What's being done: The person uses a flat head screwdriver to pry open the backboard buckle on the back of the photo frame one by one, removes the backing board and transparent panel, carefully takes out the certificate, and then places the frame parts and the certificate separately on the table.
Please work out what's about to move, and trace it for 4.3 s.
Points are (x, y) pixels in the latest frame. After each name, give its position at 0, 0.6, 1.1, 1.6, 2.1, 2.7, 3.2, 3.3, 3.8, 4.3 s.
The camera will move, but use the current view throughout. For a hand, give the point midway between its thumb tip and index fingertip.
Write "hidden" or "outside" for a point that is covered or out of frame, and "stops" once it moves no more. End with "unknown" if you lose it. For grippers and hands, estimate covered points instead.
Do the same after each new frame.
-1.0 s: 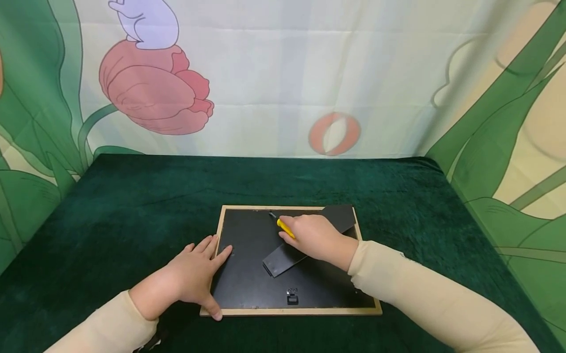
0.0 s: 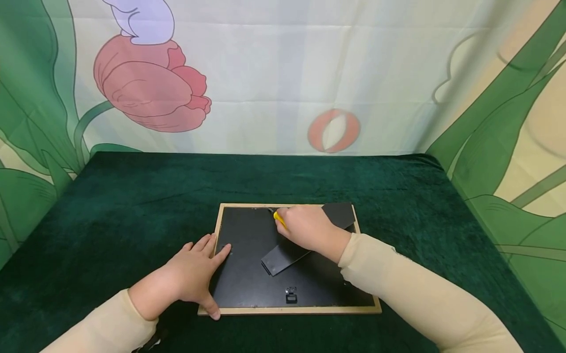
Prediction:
yellow-handled screwdriver: (278, 218) (278, 199) (276, 215) (278, 191) (282, 191) (292, 199) (322, 209) (324, 209) (326, 220) (322, 227)
right hand: (281, 218) (277, 200) (282, 216) (278, 196) (282, 186) (292, 198) (320, 201) (322, 202) (317, 221) (319, 232)

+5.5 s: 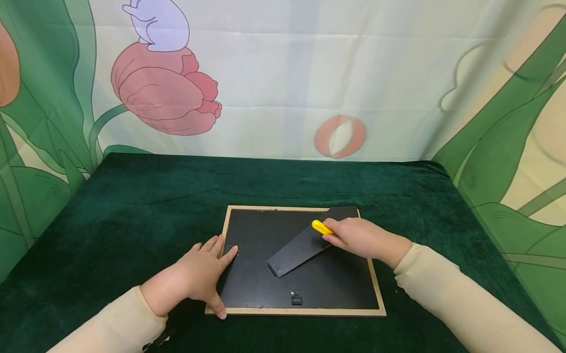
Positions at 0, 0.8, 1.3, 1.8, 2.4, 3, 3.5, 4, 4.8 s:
yellow-handled screwdriver: (325, 230) (352, 226) (372, 224) (356, 220) (331, 222) (326, 224) (327, 224) (341, 220) (374, 219)
right hand: (322, 233) (344, 228) (356, 227) (344, 224) (327, 226) (322, 228) (322, 229) (333, 224) (359, 222)

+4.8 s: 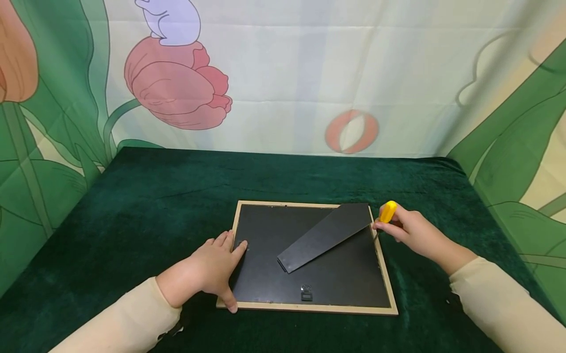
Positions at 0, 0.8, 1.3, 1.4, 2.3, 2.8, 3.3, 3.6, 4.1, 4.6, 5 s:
yellow-handled screwdriver: (386, 217) (387, 224) (390, 232) (390, 233) (395, 250) (400, 273) (422, 288) stops
right hand: (370, 220) (371, 226) (377, 229) (379, 231) (394, 248) (392, 269) (405, 272) (408, 274) (404, 274) (378, 244) (368, 248)

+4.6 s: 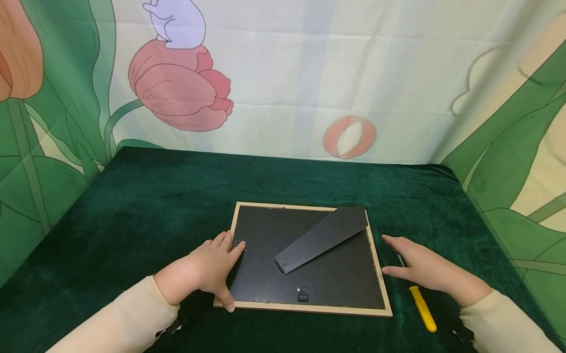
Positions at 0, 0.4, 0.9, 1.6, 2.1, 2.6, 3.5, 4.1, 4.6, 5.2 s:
black backing board with stand: (302, 254) (302, 254) (302, 254) (303, 254) (304, 254) (301, 250) (291, 255) stops
left hand: (245, 266) (245, 267) (258, 250) (298, 257) (300, 255) (297, 251) (274, 279) (264, 268) (231, 226) (231, 232)

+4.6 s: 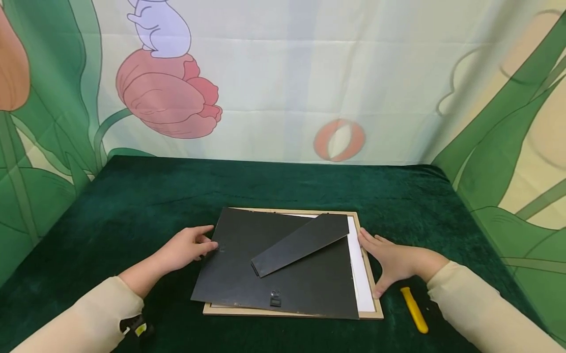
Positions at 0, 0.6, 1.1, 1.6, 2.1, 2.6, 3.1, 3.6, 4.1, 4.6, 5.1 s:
black backing board with stand: (280, 259) (279, 259) (271, 265) (259, 266) (250, 256) (231, 246) (214, 235) (193, 221) (175, 218) (160, 217) (147, 212)
left hand: (222, 232) (222, 238) (212, 241) (201, 245) (187, 241) (170, 241) (159, 237) (142, 230) (129, 229) (117, 231) (108, 231)

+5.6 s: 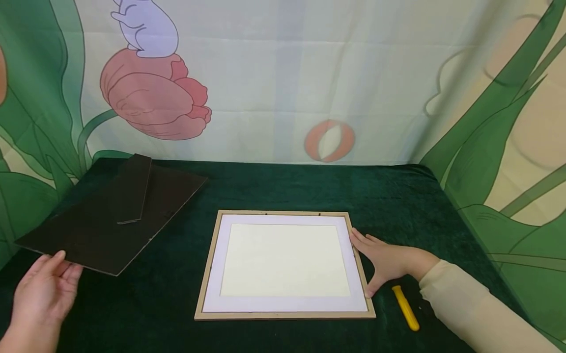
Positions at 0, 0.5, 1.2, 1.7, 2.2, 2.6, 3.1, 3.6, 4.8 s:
black backing board with stand: (117, 212) (103, 204) (101, 197) (101, 198) (101, 200) (102, 201) stops
left hand: (79, 238) (72, 230) (76, 222) unknown

